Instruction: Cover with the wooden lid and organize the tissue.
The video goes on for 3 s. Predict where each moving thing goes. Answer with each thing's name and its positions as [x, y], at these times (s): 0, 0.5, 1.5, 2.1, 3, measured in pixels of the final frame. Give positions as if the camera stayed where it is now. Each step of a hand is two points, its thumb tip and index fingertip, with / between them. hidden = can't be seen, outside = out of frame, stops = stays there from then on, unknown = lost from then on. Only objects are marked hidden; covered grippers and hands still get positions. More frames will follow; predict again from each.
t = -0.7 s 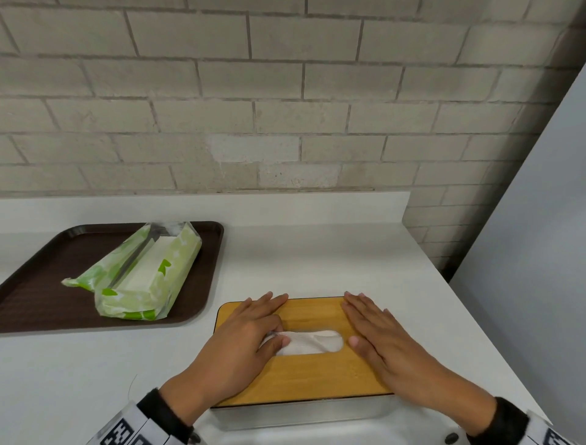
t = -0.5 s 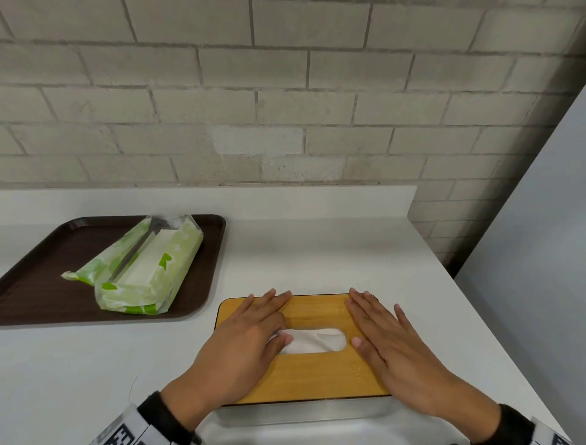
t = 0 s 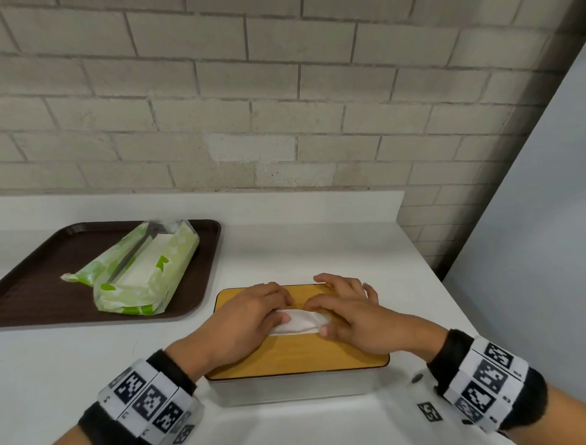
tissue box with wooden lid: [298, 348] [298, 348] [298, 348] [298, 348] [294, 235]
white tissue sheet: [299, 322] [296, 314] [297, 301] [296, 290] [296, 194]
left hand: [289, 310]/[293, 312] [282, 313]/[274, 312] [250, 295]/[248, 296] [234, 251]/[239, 244] [262, 261]/[245, 220]
right hand: [316, 328]/[302, 316] [322, 328]/[328, 315] [345, 287]/[353, 287] [364, 259]/[369, 260] [347, 237]/[336, 236]

